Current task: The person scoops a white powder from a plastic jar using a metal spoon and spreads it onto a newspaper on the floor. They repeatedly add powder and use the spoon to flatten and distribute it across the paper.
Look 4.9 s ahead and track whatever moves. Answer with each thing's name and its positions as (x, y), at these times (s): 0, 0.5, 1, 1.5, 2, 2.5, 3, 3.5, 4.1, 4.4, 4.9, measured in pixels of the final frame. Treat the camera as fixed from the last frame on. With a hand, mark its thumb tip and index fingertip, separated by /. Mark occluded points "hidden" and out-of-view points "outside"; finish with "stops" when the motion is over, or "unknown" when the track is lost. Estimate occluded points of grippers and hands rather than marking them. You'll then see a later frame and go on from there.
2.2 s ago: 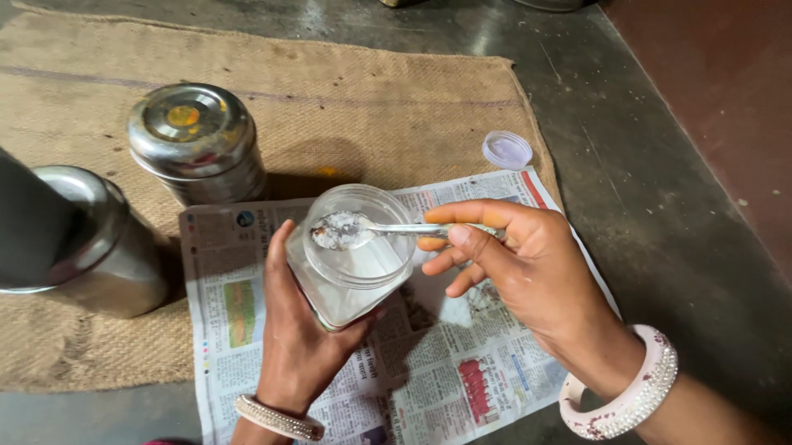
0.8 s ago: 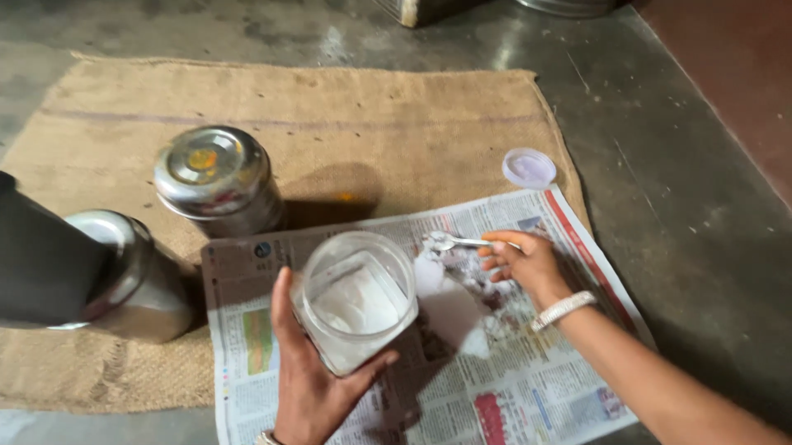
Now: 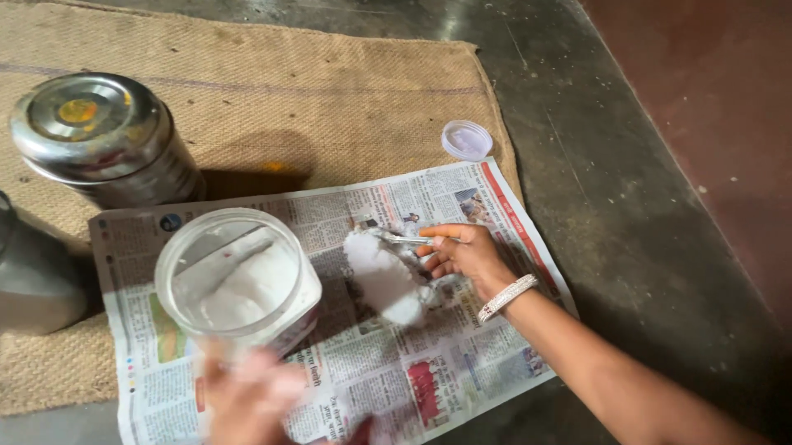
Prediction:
metal spoon: (412, 240) (419, 247) (426, 251) (440, 243) (467, 232) (399, 230) (324, 252) (286, 271) (451, 210) (466, 234) (444, 254)
left hand: (370, 408)/(319, 379) (399, 309)/(379, 307) (393, 292)/(350, 248) (409, 300)/(365, 247) (451, 320)/(411, 251) (346, 303)/(311, 225) (125, 243)/(143, 191) (128, 248)/(180, 202) (412, 356)/(408, 311) (425, 297)/(392, 247) (403, 301)/(371, 255)
right hand: (436, 242)/(423, 234) (443, 249)/(431, 243) (451, 253)/(437, 247) (478, 250)/(459, 245) (524, 237)/(493, 231) (474, 225)/(431, 223) (389, 248)/(356, 238) (363, 295)/(318, 264) (496, 233)/(477, 214) (495, 249)/(482, 239) (470, 269)/(456, 257)

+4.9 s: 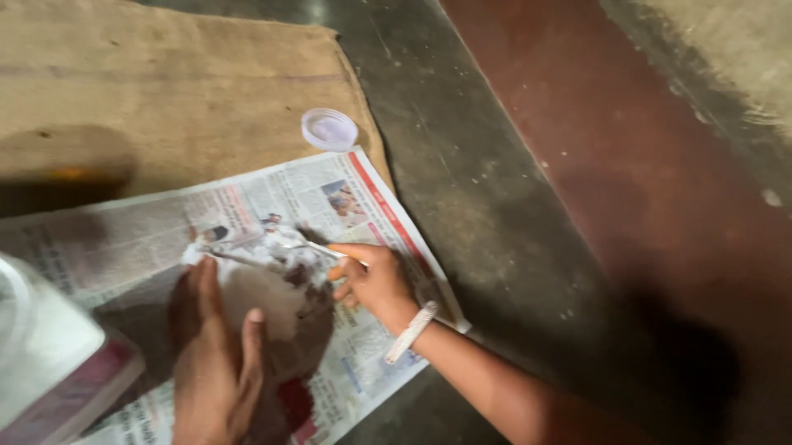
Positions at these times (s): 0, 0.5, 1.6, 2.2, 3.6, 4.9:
metal spoon: (316, 247) (310, 249) (313, 271) (321, 235) (131, 271) (143, 240)
left hand: (254, 312)/(204, 261) (254, 306)/(195, 261) (266, 300)/(207, 248) (285, 322)/(227, 242) outside outside
right hand: (345, 261)/(331, 248) (342, 269)/(324, 251) (350, 274)/(328, 273) (377, 243)/(345, 239) (232, 252)/(175, 256) (255, 254)/(218, 230)

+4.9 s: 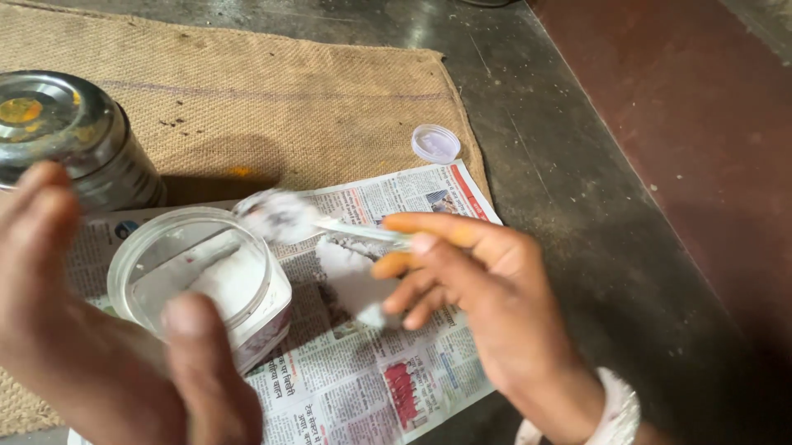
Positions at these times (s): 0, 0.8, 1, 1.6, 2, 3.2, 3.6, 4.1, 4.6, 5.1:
metal spoon: (346, 230) (449, 303) (451, 294) (440, 297) (425, 299) (410, 308) (427, 298) (431, 270) (349, 287) (311, 296)
left hand: (286, 349)/(232, 257) (383, 327)/(352, 281) (387, 325)/(356, 279) (383, 323)/(348, 281) (379, 320)/(339, 285) (376, 310)/(332, 272) (385, 306)/(338, 262) (403, 302)/(332, 223) (200, 262)/(88, 150) (126, 244)/(123, 168)
right hand: (421, 245)/(390, 227) (475, 321)/(463, 306) (473, 315)/(465, 293) (452, 332)/(446, 301) (437, 328)/(433, 301) (426, 319)/(416, 313) (446, 313)/(427, 310) (466, 285)/(444, 288) (400, 295)/(389, 295) (347, 324)/(332, 308)

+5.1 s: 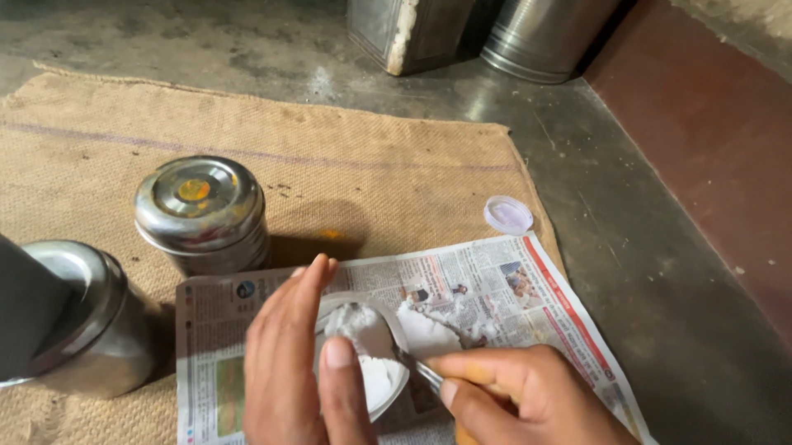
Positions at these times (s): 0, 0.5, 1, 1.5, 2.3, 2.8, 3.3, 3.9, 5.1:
metal spoon: (415, 366) (381, 367) (416, 358) (503, 352) outside (636, 272) (533, 310) (531, 332) (490, 358)
left hand: (330, 330)/(316, 264) (346, 328)/(343, 277) (365, 335)/(347, 273) (497, 400)/(452, 302) outside (606, 419)/(565, 323) (553, 394)/(525, 321) (554, 435)/(540, 366) (456, 366)/(409, 328)
right hand: (450, 398)/(433, 379) (429, 409)/(413, 371) (469, 396)/(442, 358) (575, 387)/(529, 362) outside (695, 290)/(634, 278) (543, 342)/(531, 318) (534, 370)/(528, 341) (504, 380)/(501, 360)

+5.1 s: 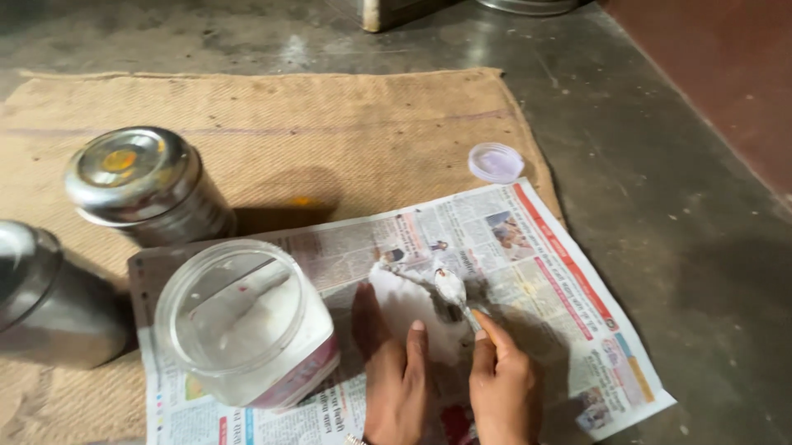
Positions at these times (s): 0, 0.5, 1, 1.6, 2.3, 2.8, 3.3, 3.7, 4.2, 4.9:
metal spoon: (465, 309) (450, 319) (443, 322) (452, 326) (453, 289) (364, 299) (311, 295) (364, 260) (466, 273) (414, 231)
left hand: (410, 316)/(359, 282) (415, 326)/(414, 357) (414, 318)/(424, 369) (437, 322)/(388, 277) (447, 335)/(416, 232) (175, 200)/(171, 167) (194, 210)/(241, 217) (229, 231)/(212, 174) (410, 341)/(421, 262) (426, 338)/(381, 284)
right hand: (480, 330)/(478, 310) (468, 333)/(464, 316) (460, 334)/(449, 320) (478, 335)/(466, 326) (489, 295)/(456, 289) (400, 315)/(371, 300) (335, 315)/(319, 294) (402, 302)/(392, 269) (494, 299)/(478, 287) (433, 229)/(428, 224)

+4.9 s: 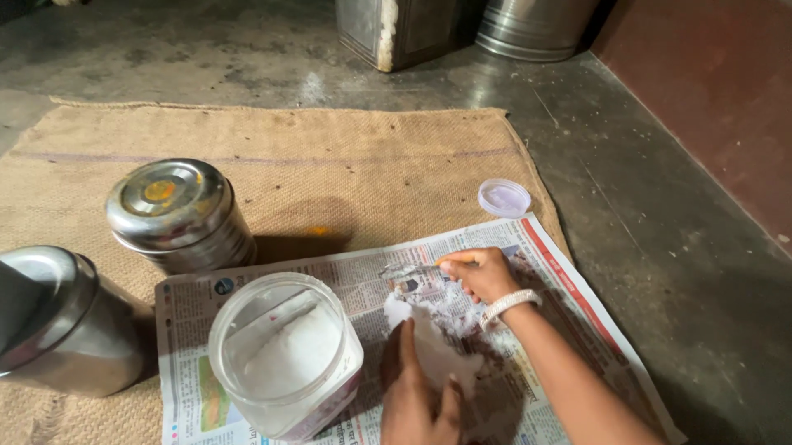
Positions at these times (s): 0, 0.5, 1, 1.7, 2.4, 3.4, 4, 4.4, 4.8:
metal spoon: (427, 269) (430, 287) (442, 305) (483, 315) (523, 280) (302, 340) (494, 296) (505, 302) (497, 308)
left hand: (444, 379)/(398, 323) (425, 357)/(388, 315) (413, 342)/(383, 310) (457, 352)/(410, 302) (480, 367)/(469, 284) (220, 252)/(275, 252) (330, 300)/(324, 240) (474, 397)/(462, 323) (425, 367)/(406, 363)
right hand: (446, 268)/(440, 263) (439, 281)/(436, 275) (461, 294)/(456, 295) (513, 314)/(506, 311) (576, 273)/(557, 278) (328, 343)/(326, 338) (544, 315)/(527, 299) (538, 321)/(527, 309) (518, 318)/(511, 309)

